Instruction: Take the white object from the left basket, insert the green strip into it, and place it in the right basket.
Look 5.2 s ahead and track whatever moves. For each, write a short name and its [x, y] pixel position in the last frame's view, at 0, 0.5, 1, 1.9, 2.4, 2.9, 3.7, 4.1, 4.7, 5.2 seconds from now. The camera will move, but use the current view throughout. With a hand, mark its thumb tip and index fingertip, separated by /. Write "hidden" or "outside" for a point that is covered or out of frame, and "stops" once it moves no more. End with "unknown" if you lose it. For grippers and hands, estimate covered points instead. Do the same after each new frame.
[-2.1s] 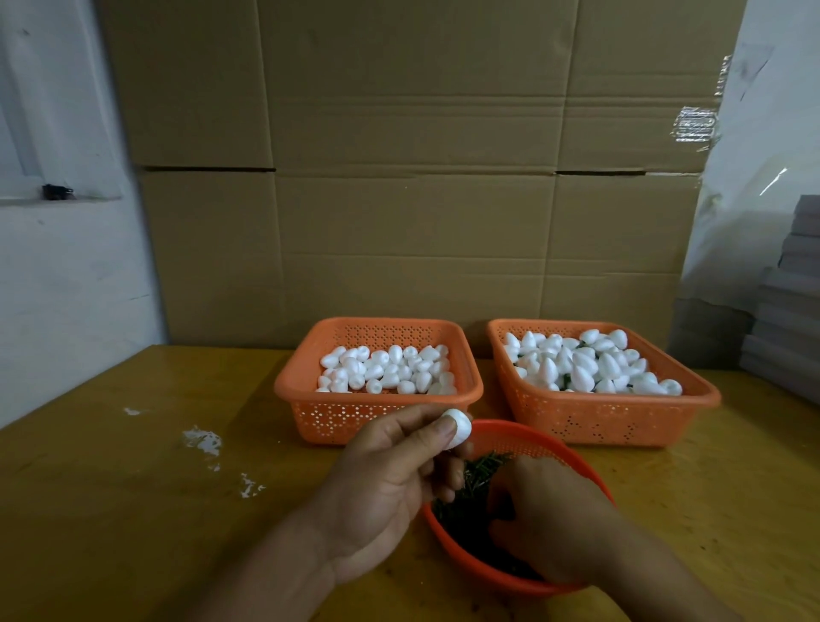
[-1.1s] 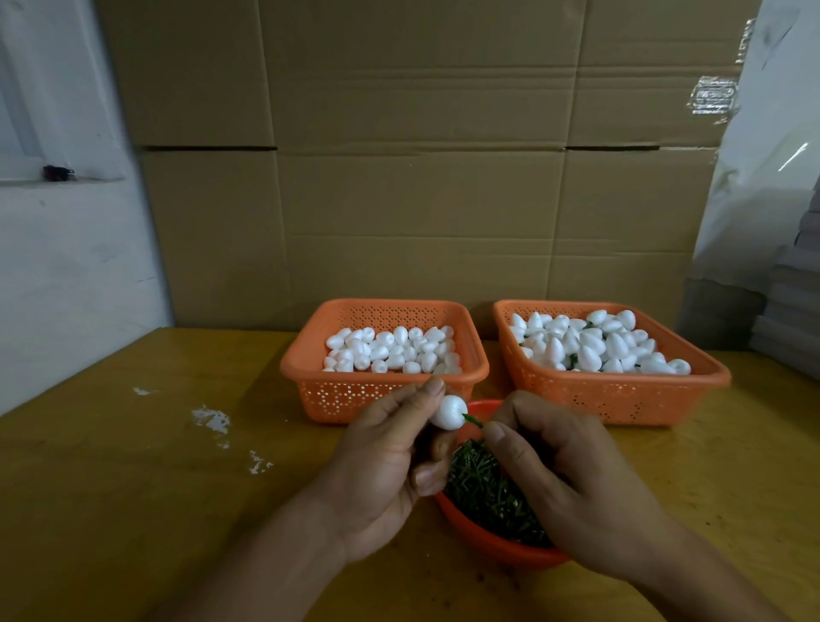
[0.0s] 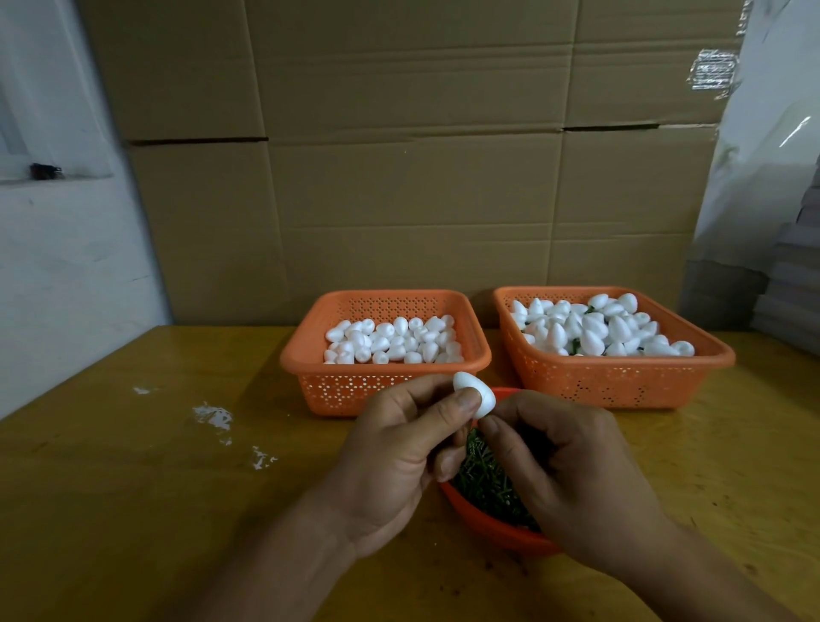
white foam egg: [475, 394] [475, 389] [473, 387] [572, 305] [579, 326] [586, 345] stops
left hand: [478, 404]/[494, 405] [482, 390]/[496, 402] [489, 388]/[498, 400] [464, 392]/[482, 390] [474, 402]/[470, 445] [454, 401]/[441, 422] [402, 338]/[415, 342] [415, 356]/[424, 345] [415, 350]/[422, 348] [443, 335]/[451, 320]
right hand: [484, 423]/[478, 440] [480, 420]/[464, 446] [473, 416]/[460, 440] [573, 320]/[581, 362] [609, 323]/[626, 328] [607, 296]/[615, 316] [535, 399]/[542, 410] [525, 419]/[532, 423] [518, 424]/[525, 424] [517, 425]/[522, 418]

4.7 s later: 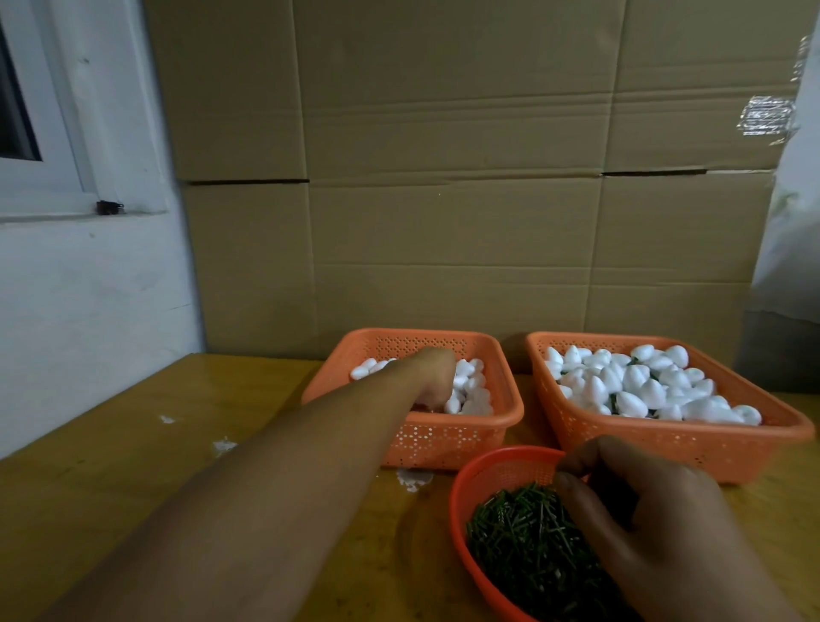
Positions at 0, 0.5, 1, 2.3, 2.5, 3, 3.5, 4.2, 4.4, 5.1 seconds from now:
white foam egg: hidden [474, 378] [514, 471] [491, 454] [489, 453] [477, 455] [484, 465] [497, 471] [506, 457] [503, 451]
short green stem: hidden hidden hidden hidden hidden [535, 461] [512, 469] [512, 484] hidden hidden
left hand: [441, 396]/[448, 394] [472, 385]/[481, 370] [518, 479]/[529, 437] [489, 437]/[510, 464] [486, 436]/[508, 461] [472, 415]/[501, 479] [480, 420]/[503, 485] [497, 425]/[514, 472] [514, 460]/[532, 469] [525, 460]/[524, 463]
right hand: [555, 498]/[563, 501] [553, 498]/[560, 491] [551, 541]/[536, 518] [583, 554]/[567, 549] [592, 551]/[571, 549] [568, 464]/[560, 474] [543, 478]/[536, 473] [514, 509]/[503, 489] [514, 493]/[510, 488] [504, 506]/[510, 498]

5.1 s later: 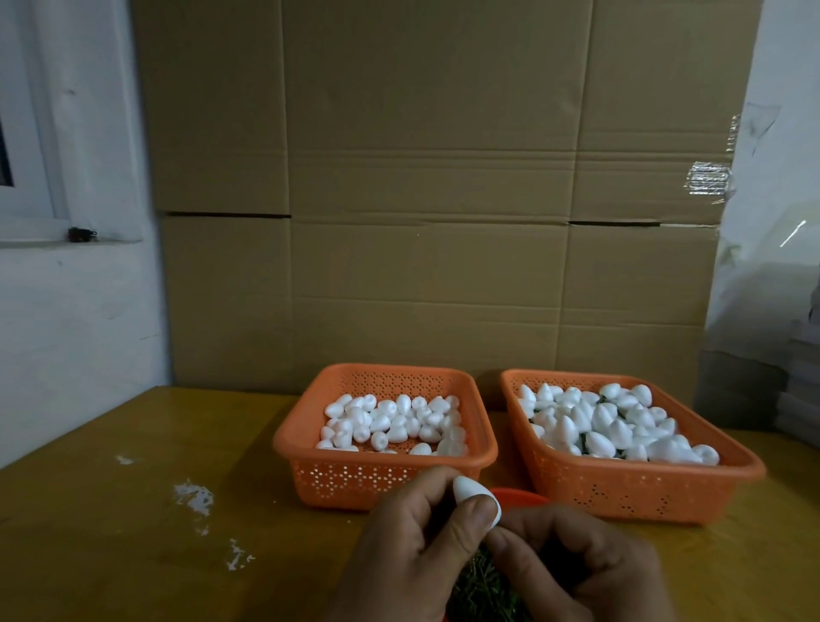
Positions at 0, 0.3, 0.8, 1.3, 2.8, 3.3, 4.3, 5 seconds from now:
white foam egg: [477, 499] [471, 495] [581, 391] hidden hidden hidden hidden hidden
white foam egg: hidden hidden hidden hidden hidden hidden [467, 471] [484, 507]
left hand: [498, 509]/[497, 510] [497, 512]/[495, 513] [486, 511]/[491, 501] [480, 503]/[472, 533] [429, 442]/[415, 441] [428, 454]/[438, 425] [477, 480]/[496, 451] [506, 526]/[508, 491]
right hand: [477, 556]/[483, 548] [480, 559]/[477, 550] [588, 406]/[590, 424] [604, 423]/[611, 423] [506, 547]/[503, 541] [509, 551]/[505, 544] [512, 590]/[498, 570] [498, 606]/[528, 611]

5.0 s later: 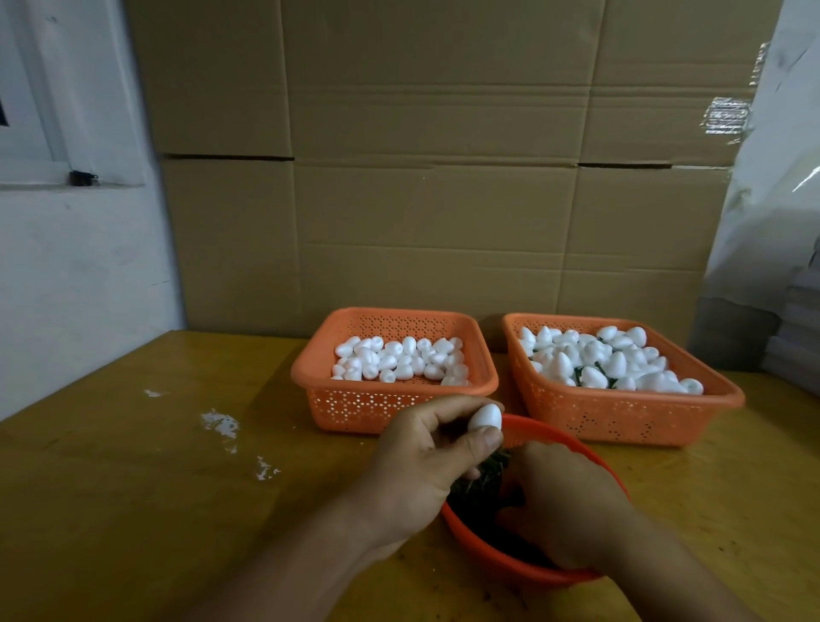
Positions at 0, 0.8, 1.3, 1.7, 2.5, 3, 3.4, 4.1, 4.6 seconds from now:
white foam egg: [486, 421] [468, 414] [465, 416] [470, 421] [476, 407] [476, 406] [475, 397] [636, 339] hidden
short green stem: hidden [508, 438] [483, 419] [481, 425] hidden hidden hidden hidden hidden
left hand: [505, 435]/[508, 408] [474, 389]/[483, 415] [468, 383]/[482, 421] [476, 393]/[487, 430] [489, 408]/[496, 434] [492, 406]/[497, 437] [491, 402]/[496, 403] [525, 452]/[523, 470] [522, 450]/[520, 467]
right hand: [495, 505]/[521, 509] [513, 426]/[515, 427] [499, 435]/[497, 405] [490, 436]/[489, 420] [486, 442]/[483, 449] [483, 441]/[484, 452] [482, 434]/[480, 450] [643, 344]/[657, 372] [632, 350]/[634, 367]

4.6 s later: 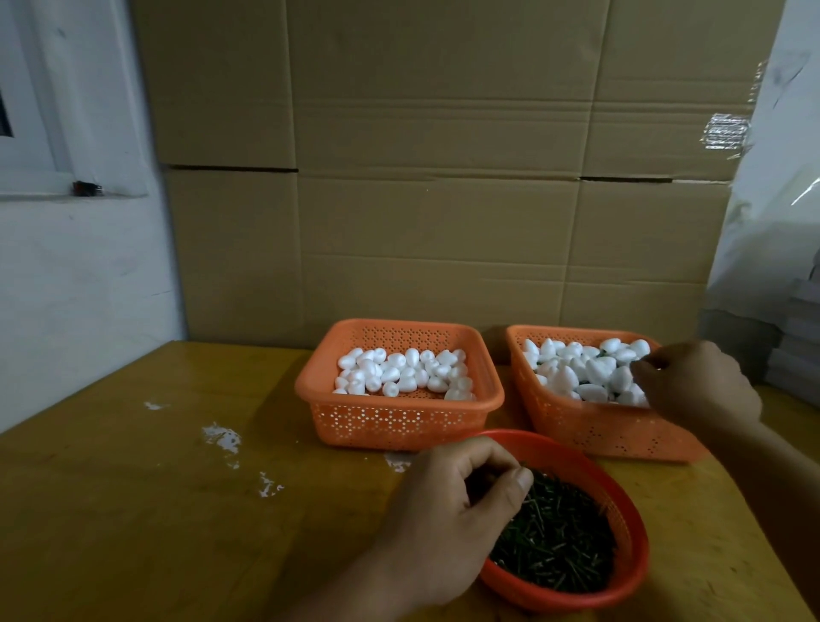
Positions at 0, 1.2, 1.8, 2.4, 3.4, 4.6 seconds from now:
white foam egg: hidden hidden hidden [487, 377] [513, 452] [486, 440]
left hand: [535, 470]/[532, 487] [474, 380]/[477, 382] [462, 393]/[464, 389] [491, 382]/[495, 370] [518, 463]/[528, 451] [486, 416]/[501, 439]
right hand: [638, 364]/[641, 381] [503, 474]/[499, 460] [508, 473]/[504, 466] [511, 494]/[503, 483] [511, 531]/[517, 525] [518, 450]/[513, 411]

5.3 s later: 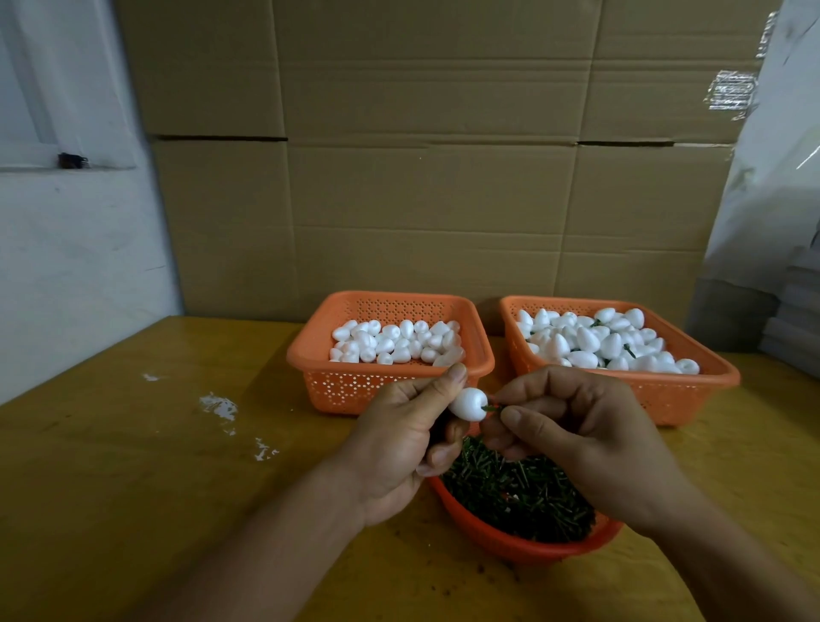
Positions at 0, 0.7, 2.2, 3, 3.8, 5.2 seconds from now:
white foam egg: [468, 404] [464, 409] [477, 379] hidden hidden hidden
left hand: [465, 372]/[481, 411] [467, 373]/[479, 412] [477, 372]/[496, 381] [497, 403]/[502, 440] [496, 411]/[493, 441] unknown
right hand: [511, 416]/[494, 404] [478, 423]/[485, 425] [484, 403]/[484, 408] [618, 329]/[631, 346] [602, 330]/[596, 351] [508, 433]/[501, 423]

